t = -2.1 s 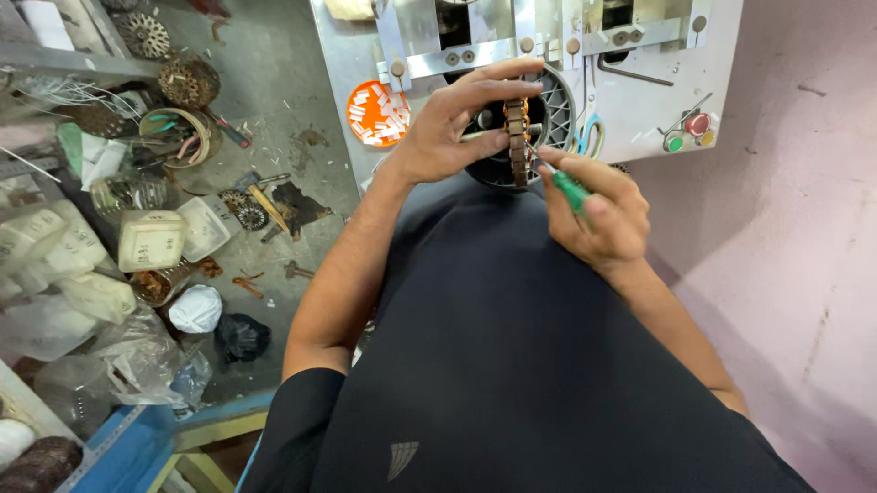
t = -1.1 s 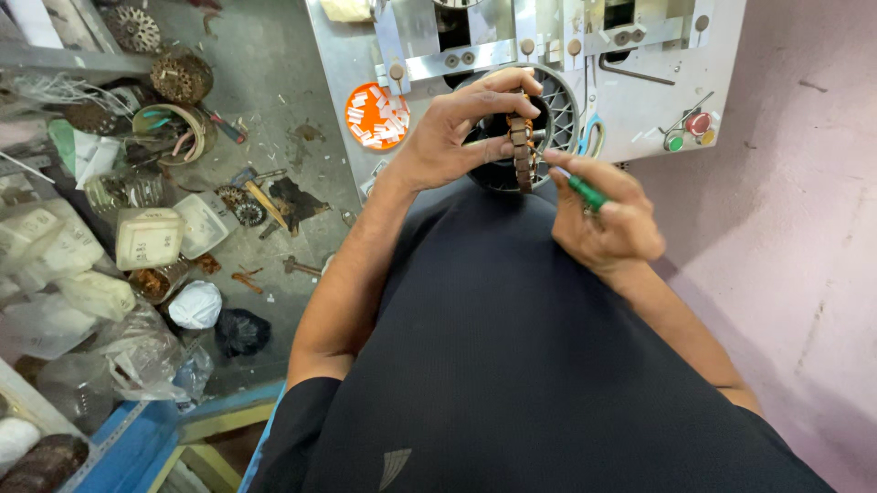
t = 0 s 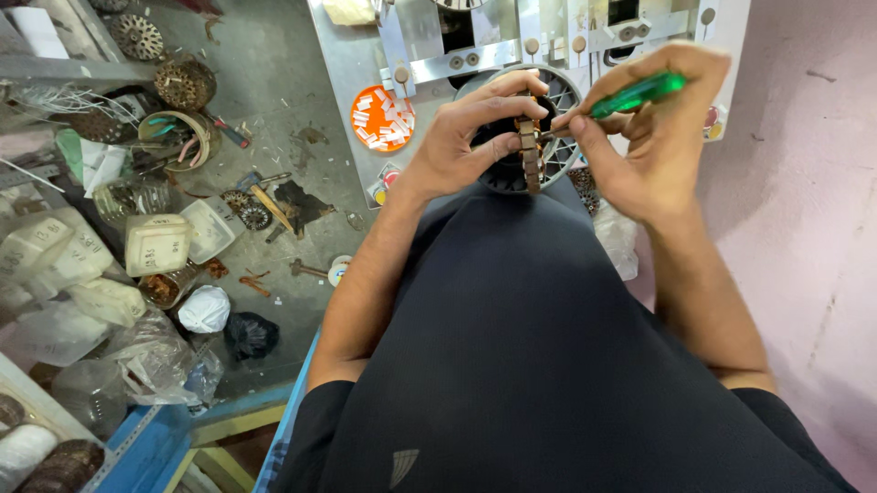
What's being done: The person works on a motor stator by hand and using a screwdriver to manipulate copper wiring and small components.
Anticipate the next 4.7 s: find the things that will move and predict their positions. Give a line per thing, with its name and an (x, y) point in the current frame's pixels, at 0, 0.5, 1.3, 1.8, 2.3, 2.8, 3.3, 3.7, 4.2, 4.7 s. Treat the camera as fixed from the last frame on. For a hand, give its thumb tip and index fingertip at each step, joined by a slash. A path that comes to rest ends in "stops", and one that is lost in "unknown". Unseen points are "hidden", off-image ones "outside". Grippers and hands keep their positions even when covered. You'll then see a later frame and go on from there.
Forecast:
green-handled screwdriver: (619, 101) (682, 203) (607, 217) (613, 203) (589, 196) (593, 177) (582, 176) (570, 168) (592, 128) (581, 125)
small white insulation piece: hidden (400, 138) (366, 138) (543, 191) (552, 182) (551, 151) (542, 149) (536, 146) (540, 151) hidden
left hand: (519, 144)/(538, 111) (422, 124)/(414, 119) (377, 142)/(372, 138) (534, 196)/(529, 178) (541, 192)/(544, 177) (521, 155)/(544, 102) (525, 161)/(536, 118) (521, 150)/(534, 119) (519, 161)/(538, 115) (518, 156)/(531, 110)
right hand: (580, 110)/(646, 71) (616, 216)/(688, 202) (588, 208)/(576, 172) (558, 194)/(564, 180) (564, 187)/(565, 178) (557, 158)/(566, 145) (547, 156)/(556, 143) (544, 155)/(547, 144) (543, 153)/(543, 137) (545, 151)/(552, 131)

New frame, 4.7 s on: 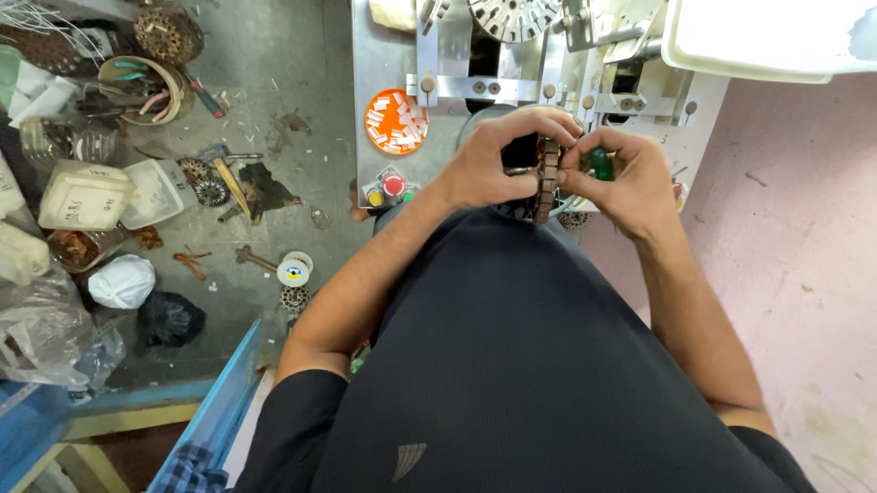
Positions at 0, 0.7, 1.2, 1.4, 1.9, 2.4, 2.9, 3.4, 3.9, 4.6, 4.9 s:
green-handled screwdriver: (596, 163) (654, 196) (612, 222) (609, 221) (606, 186) (637, 147) (666, 201) (679, 196) (668, 196) (601, 210) (615, 213)
small white insulation piece: hidden hidden hidden hidden hidden hidden hidden hidden hidden (502, 158) (570, 190)
left hand: (542, 177)/(564, 138) (555, 217)/(585, 126) (540, 173)/(564, 136) (537, 175)/(557, 139) (540, 173)/(563, 142) (538, 170)/(562, 148) (513, 151)/(518, 126) (412, 113)/(402, 111) (412, 124)/(405, 118) (485, 155)/(496, 144) (563, 189)/(567, 169)
right hand: (560, 179)/(569, 163) (617, 189)/(701, 184) (582, 202)/(647, 232) (578, 201)/(641, 234) (581, 179)/(639, 184) (597, 149)/(660, 129) (623, 182)/(689, 195) (645, 183)/(716, 186) (637, 182)/(706, 179) (564, 200)/(569, 175) (574, 193)/(585, 185)

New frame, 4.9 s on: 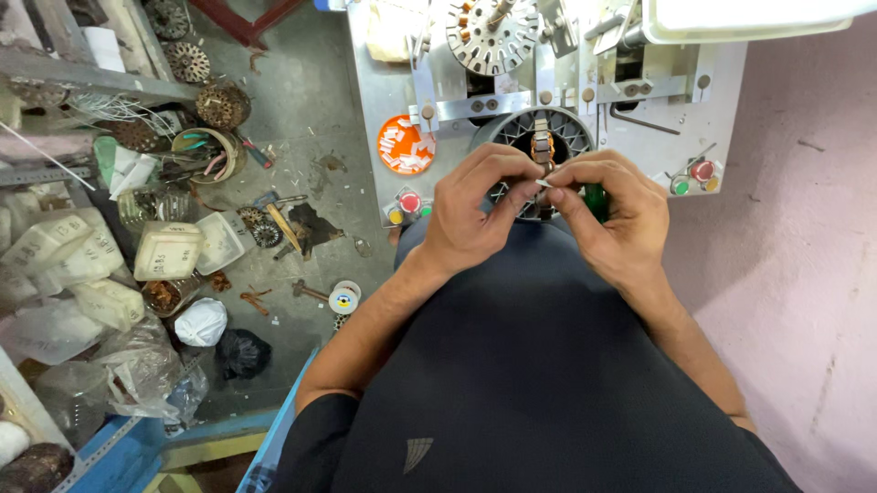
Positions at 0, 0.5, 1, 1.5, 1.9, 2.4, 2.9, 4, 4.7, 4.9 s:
green-handled screwdriver: (595, 200) (609, 185) (596, 195) (579, 192) (596, 176) (597, 154) (629, 153) (590, 213) (636, 144) (618, 143)
copper-wound motor stator with shaft: (541, 159) (541, 159) (542, 169) (540, 167) (542, 172) (541, 177) (541, 163) stops
small white insulation piece: (544, 183) (567, 169) (558, 168) (551, 168) (552, 171) hidden hidden hidden hidden hidden
left hand: (536, 184)/(533, 163) (537, 173)/(536, 150) (542, 176)/(555, 140) (539, 169)/(553, 143) (537, 175)/(554, 145) (537, 185)/(555, 144) (547, 213)/(554, 112) (537, 176)/(556, 143) stops
right hand: (552, 186)/(559, 177) (578, 172)/(584, 163) (563, 174)/(571, 163) (556, 176)/(560, 166) (560, 181)/(557, 165) (557, 180)/(563, 167) (613, 151)/(629, 118) (567, 192)/(608, 221) (598, 149)/(655, 128) (589, 157)/(635, 132)

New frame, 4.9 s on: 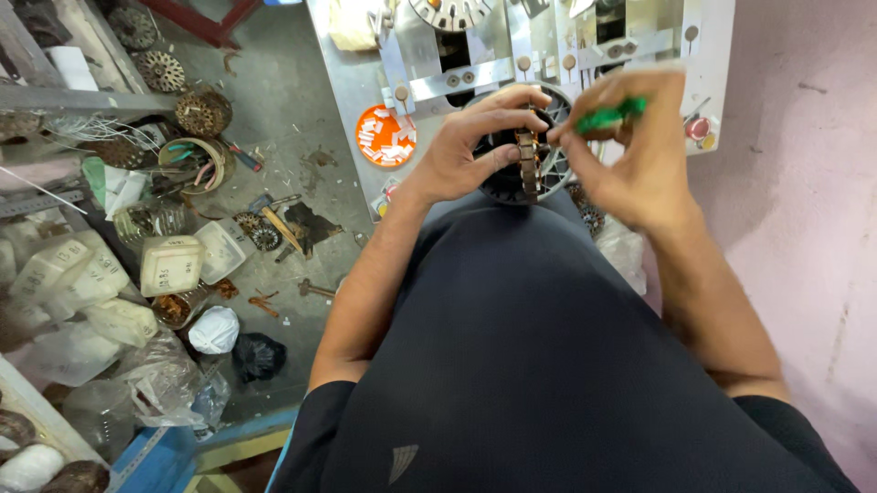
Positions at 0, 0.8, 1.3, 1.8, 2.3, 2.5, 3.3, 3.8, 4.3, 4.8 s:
green-handled screwdriver: (600, 119) (657, 141) (654, 149) (579, 194) (585, 183) (601, 174) (563, 182) (594, 147) (585, 138) (641, 132)
small white insulation piece: hidden hidden hidden (514, 179) (542, 173) (552, 158) (538, 155) (542, 162) hidden hidden
left hand: (517, 157)/(537, 128) (423, 120)/(416, 112) (382, 116)/(382, 110) (505, 181)/(499, 171) (530, 176)/(527, 158) (516, 154)/(527, 103) (524, 158)/(541, 128) (523, 167)/(544, 124) (518, 167)/(541, 119) (544, 207)/(539, 107)
right hand: (572, 137)/(616, 107) (608, 139)/(693, 125) (621, 143)/(691, 119) (526, 185)/(532, 169) (555, 171)/(561, 164) (564, 159)/(569, 151) (543, 163)/(547, 156) (549, 165)/(547, 147) (550, 166)/(555, 149) (639, 124)/(675, 96)

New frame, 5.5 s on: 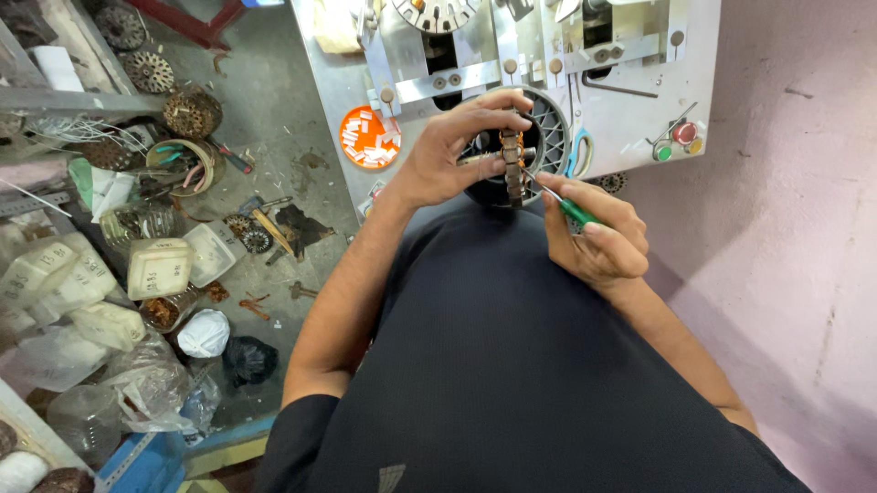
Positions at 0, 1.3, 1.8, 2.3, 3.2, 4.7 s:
green-handled screwdriver: (570, 210) (569, 167) (624, 153) (636, 173) (596, 183) (585, 155)
small white insulation piece: hidden hidden hidden (393, 135) (547, 164) (536, 170)
left hand: (508, 171)/(524, 125) (504, 158)/(516, 122) (391, 139)/(381, 132) (395, 136)/(387, 132) (507, 168)/(514, 129) (519, 179)/(535, 135)
right hand: (547, 192)/(602, 222) (553, 161)/(586, 156) (595, 144)/(664, 142) (607, 149)/(619, 128) (552, 166)/(561, 163) (541, 175)/(540, 155)

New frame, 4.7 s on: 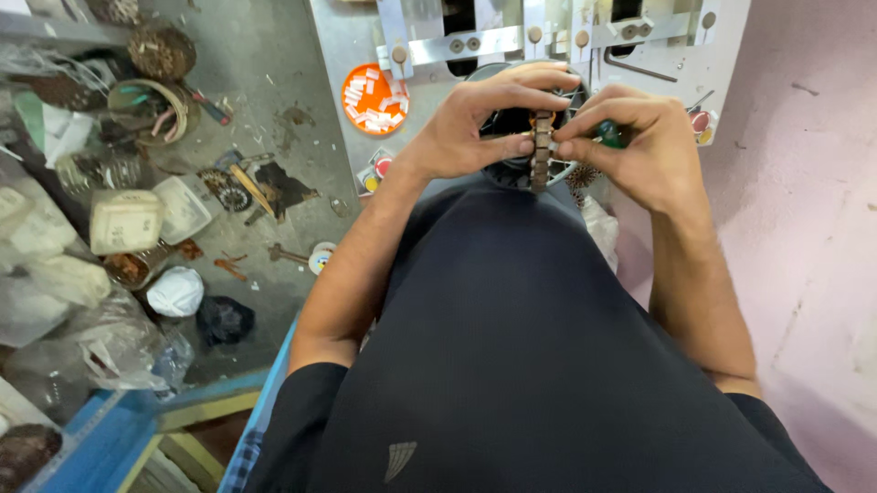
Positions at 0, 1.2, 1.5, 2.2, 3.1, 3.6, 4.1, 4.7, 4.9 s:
green-handled screwdriver: (608, 133) (658, 153) (621, 185) (646, 132) (743, 135) (673, 121) (679, 141) (597, 185) (602, 189)
left hand: (537, 154)/(559, 107) (556, 185)/(574, 84) (531, 145)/(563, 91) (533, 137)/(559, 100) (393, 94)/(382, 79) (379, 96)/(374, 90) (372, 95)/(371, 90) (526, 169)/(523, 153) (528, 170)/(526, 163)
right hand: (558, 151)/(560, 129) (615, 145)/(712, 133) (584, 164)/(659, 188) (604, 133)/(681, 128) (700, 116)/(797, 132) (632, 121)/(720, 89) (632, 129)/(662, 89) (545, 159)/(551, 142) (554, 171)/(560, 154)

